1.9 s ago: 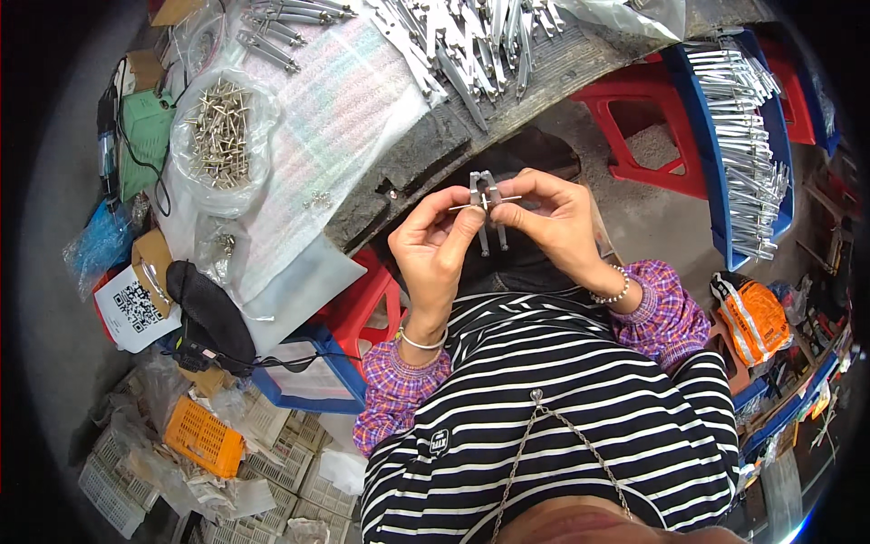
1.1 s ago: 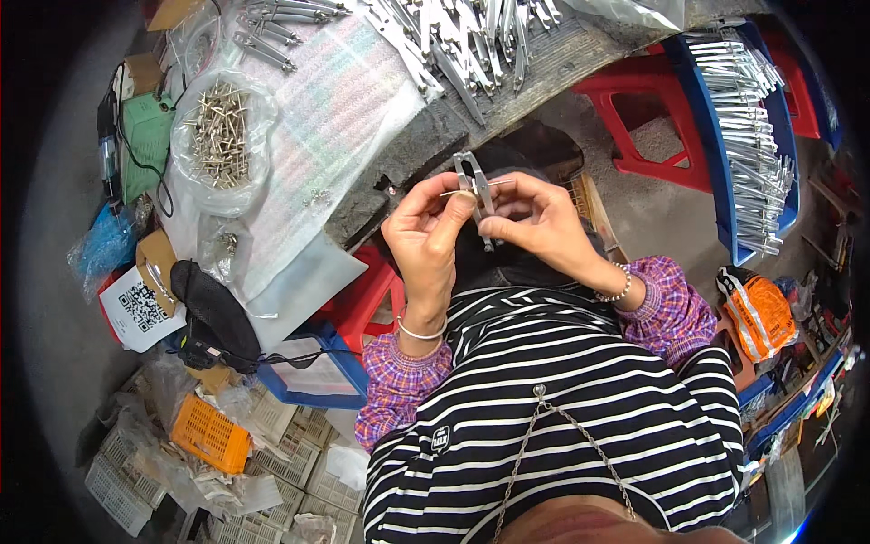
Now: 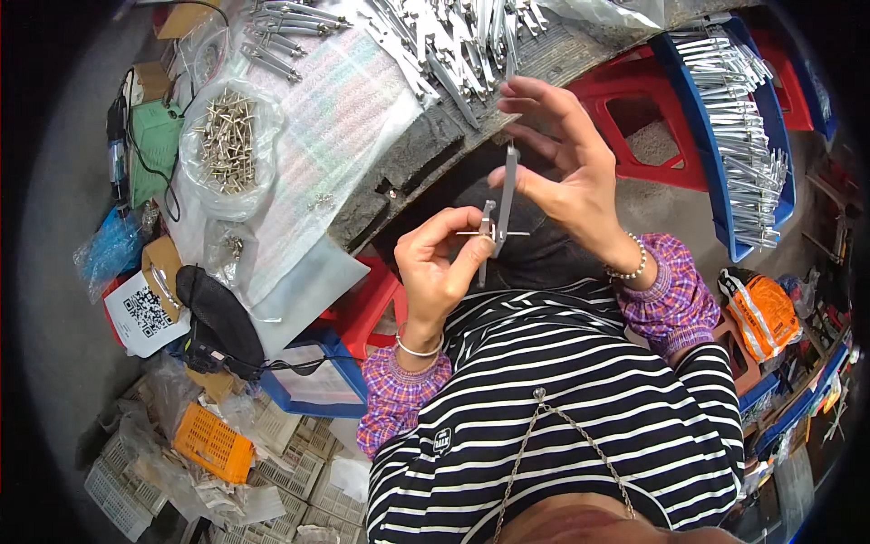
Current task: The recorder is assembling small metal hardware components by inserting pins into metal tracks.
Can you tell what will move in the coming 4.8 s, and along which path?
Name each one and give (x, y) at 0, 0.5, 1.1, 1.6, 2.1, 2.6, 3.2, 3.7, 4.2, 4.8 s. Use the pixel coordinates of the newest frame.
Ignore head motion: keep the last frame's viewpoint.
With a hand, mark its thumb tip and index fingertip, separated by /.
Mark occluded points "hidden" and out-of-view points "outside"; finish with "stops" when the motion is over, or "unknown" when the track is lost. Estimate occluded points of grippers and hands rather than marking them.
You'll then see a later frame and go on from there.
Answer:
two-legged metal assembly with cross rod: (496, 228) (470, 204) (452, 200) (454, 197) (460, 194) (475, 187) (475, 192) (478, 204) (490, 237) (470, 206)
left hand: (487, 238)/(481, 219) (460, 209)/(446, 189) (449, 205)/(439, 185) (448, 202)/(435, 178) (454, 200)/(441, 177) (465, 196)/(454, 170) (467, 200)/(454, 175) (473, 211)/(463, 186) (487, 242)/(479, 217) (464, 216)/(454, 198)
right hand: (502, 177)/(514, 91) (483, 228)/(471, 195) (471, 228)/(462, 200) (471, 228)/(462, 210) (474, 226)/(466, 210) (488, 222)/(478, 206) (486, 226)/(476, 210) (493, 230)/(485, 212) (504, 210)/(492, 191) (481, 235)/(468, 176)

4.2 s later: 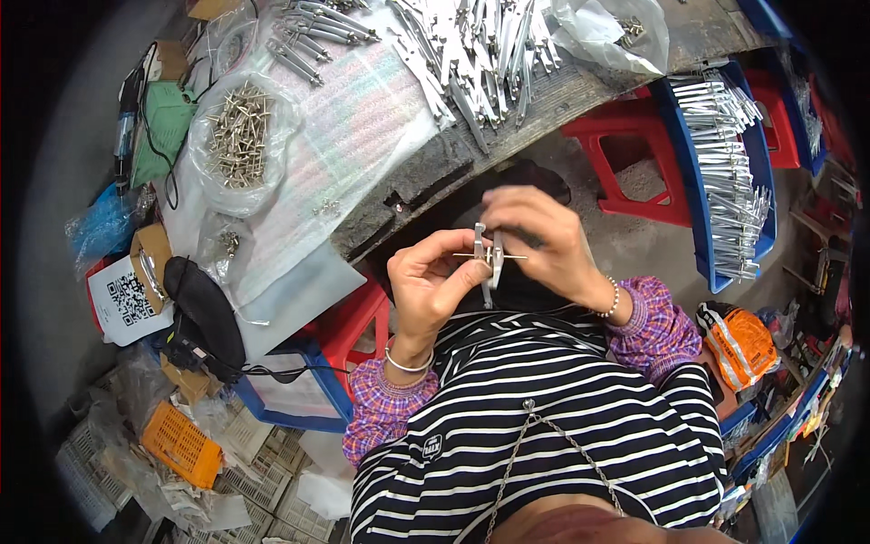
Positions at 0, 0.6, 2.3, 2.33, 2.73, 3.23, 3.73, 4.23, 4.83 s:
two-legged metal assembly with cross rod: (488, 258) (472, 228) (472, 217) (472, 217) (468, 221) (469, 226) (469, 225) (460, 229) (476, 213)
left hand: (485, 263)/(480, 239) (464, 237)/(456, 219) (472, 226)/(460, 204) (472, 226)/(460, 205) (473, 213)/(464, 219) (467, 223)/(460, 229) (470, 228)/(462, 215) (468, 234)/(458, 223) (479, 223)/(471, 213)
right hand: (503, 234)/(493, 215) (480, 255)/(472, 199) (480, 252)/(474, 239) (480, 252)/(474, 240) (480, 255)/(476, 243) (480, 257)/(474, 248) (478, 256)/(470, 246) (480, 258)/(470, 252) (489, 248)/(476, 237)

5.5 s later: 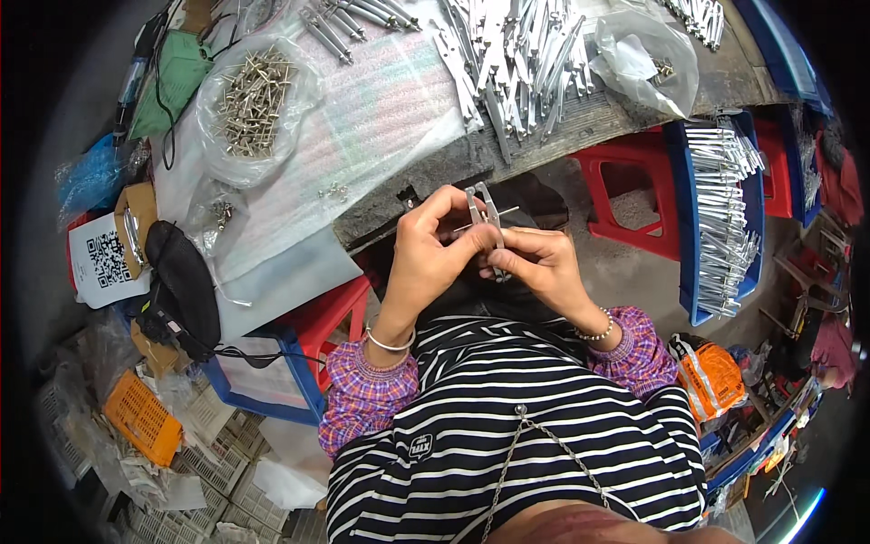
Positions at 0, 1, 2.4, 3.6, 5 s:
two-legged metal assembly with cross rod: (487, 223) (472, 226) (720, 19) hidden hidden
single flat metal leg: hidden hidden hidden (139, 206) (421, 225)
left hand: (488, 223)/(482, 217) (479, 224)/(470, 215) (494, 209)/(500, 200) (149, 214)/(143, 223) (359, 253)/(366, 238)
right hand: (493, 256)/(479, 243) (483, 261)/(470, 250) (730, 27)/(729, 23) (510, 182)/(493, 182) (425, 215)/(407, 221)

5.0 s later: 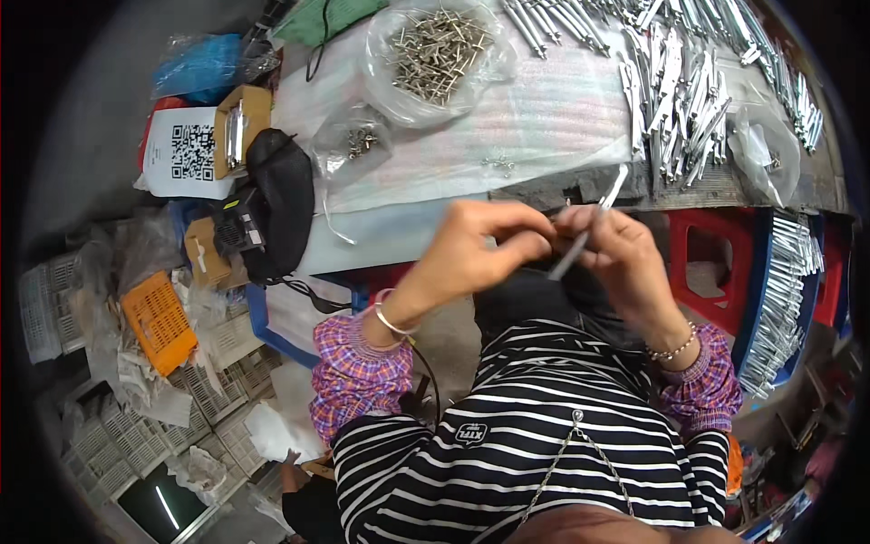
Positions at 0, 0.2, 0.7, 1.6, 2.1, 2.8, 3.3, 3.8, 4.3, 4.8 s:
single flat metal leg: (589, 224) (632, 189) (518, 155) (506, 161) (559, 140) (607, 234) stops
small metal pivot pin: hidden hidden hidden hidden hidden (486, 169) (569, 232) (578, 242) (577, 245) (580, 250)
left hand: (518, 229)/(527, 218) (354, 148)/(350, 134) (360, 149)/(362, 141) (348, 156)/(351, 145) (444, 165)/(449, 156) (476, 172)/(481, 158) (562, 237)/(566, 221) (572, 247)/(576, 232) (570, 248)/(576, 234) (572, 253)/(580, 239)
right hand: (598, 217)/(575, 217) (635, 168)/(609, 173) (523, 166)/(522, 152) (521, 169)/(521, 159) (558, 157)/(557, 139) (598, 236)/(589, 232) (596, 238)/(587, 232) (590, 244)/(586, 234) stops

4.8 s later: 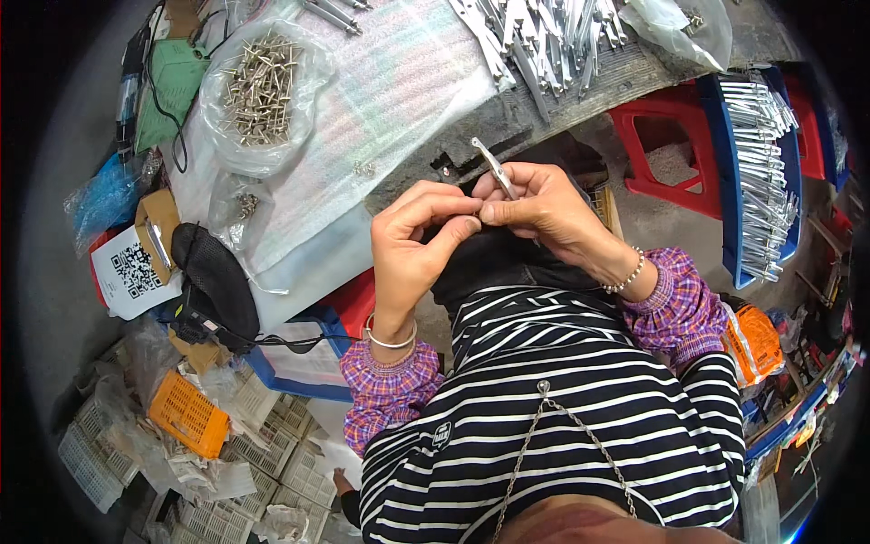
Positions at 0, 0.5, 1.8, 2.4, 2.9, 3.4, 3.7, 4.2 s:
single flat metal leg: (503, 180) (504, 180) (493, 229) (485, 242) (488, 245) (487, 243) (487, 240) (489, 217)
small metal pivot pin: (478, 215) (474, 212) (471, 216) (482, 225) (488, 236) (485, 237) (484, 234) (488, 212)
left hand: (471, 221)/(471, 205) (468, 219)/(467, 203) (466, 211)/(471, 206) (479, 221)/(480, 216) (479, 231)/(485, 223) (477, 236)/(483, 226) (474, 231)/(480, 220) (482, 229)/(478, 200)
right hand: (484, 210)/(478, 195) (481, 210)/(477, 191) (516, 229)/(505, 210) (515, 241)/(503, 224) (519, 241)/(510, 229) (512, 242)/(508, 224) (513, 241)/(509, 223) (519, 221)/(514, 203)

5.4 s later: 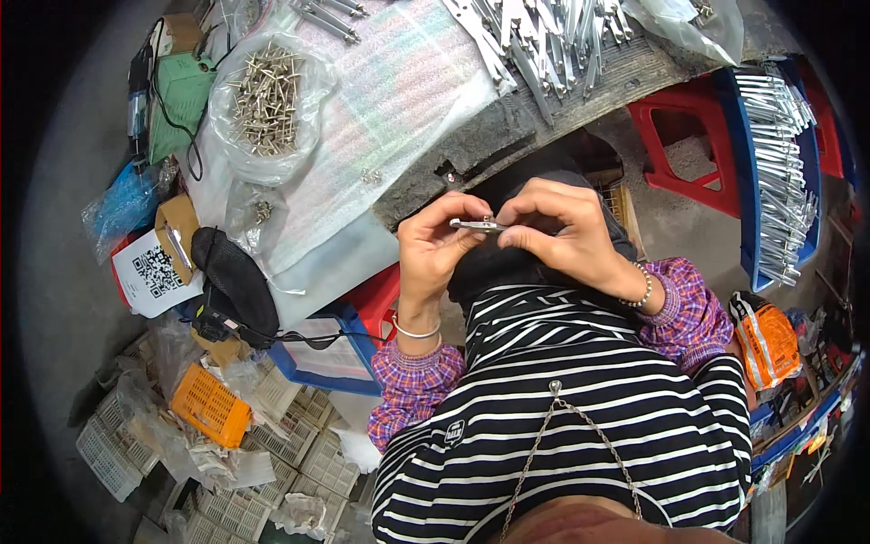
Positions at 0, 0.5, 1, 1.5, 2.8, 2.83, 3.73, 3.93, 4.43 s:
single flat metal leg: (489, 226) (484, 242) (483, 229) (478, 228) (405, 256) (406, 256) (419, 230) (428, 231) (420, 245)
small metal pivot pin: (488, 222) (481, 236) (481, 224) (476, 224) (385, 249) (385, 247) (409, 220) (421, 226) (428, 238)
thin threaded metal rod: hidden hidden hidden hidden (280, 72) (279, 69) (417, 175) (448, 226) (447, 246)
left hand: (487, 229)/(483, 214) (479, 228)/(481, 227) (482, 239)/(477, 217) (482, 232)/(471, 217) (383, 253)/(385, 236) (384, 251)/(386, 234) (408, 226)/(407, 207) (424, 228)/(418, 214) (430, 236)/(427, 227)
right hand: (507, 237)/(509, 221) (502, 251)/(504, 232) (501, 238)/(505, 221) (496, 235)/(500, 219) (302, 107)/(312, 101) (302, 105)/(312, 100) (443, 185)/(426, 163) (476, 240)/(460, 218) (472, 262)/(457, 240)

